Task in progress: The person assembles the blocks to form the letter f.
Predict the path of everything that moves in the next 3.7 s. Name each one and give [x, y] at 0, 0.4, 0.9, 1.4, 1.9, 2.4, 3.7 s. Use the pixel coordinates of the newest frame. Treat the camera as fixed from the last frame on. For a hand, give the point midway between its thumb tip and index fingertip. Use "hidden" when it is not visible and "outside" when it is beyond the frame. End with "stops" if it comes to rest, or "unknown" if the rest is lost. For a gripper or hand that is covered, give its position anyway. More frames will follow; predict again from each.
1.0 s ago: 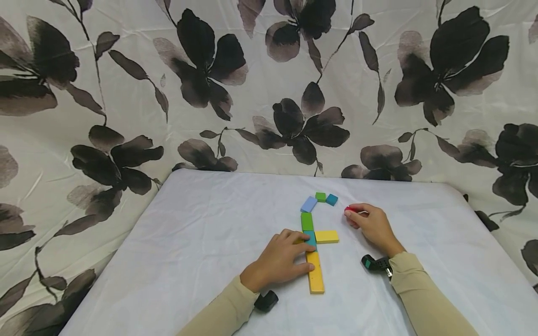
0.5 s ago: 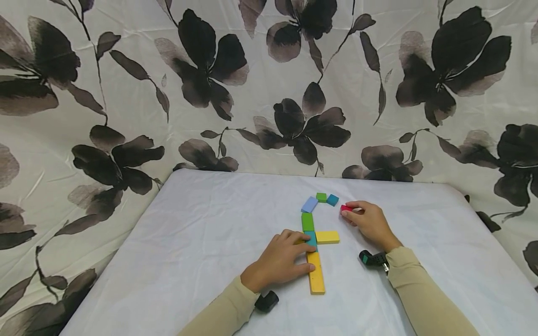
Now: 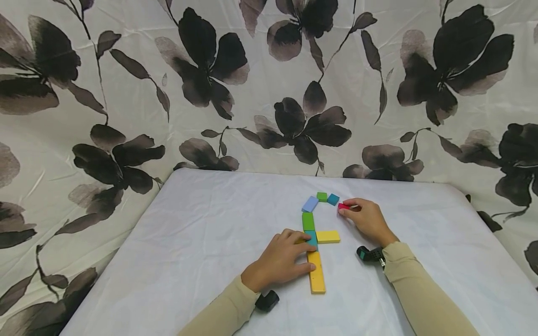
left hand: [308, 256] [309, 256] [308, 255] [308, 256] [308, 255] [308, 256] [288, 236]
right hand: [333, 207] [332, 206] [331, 206] [331, 205] [331, 206] [335, 203] [359, 210]

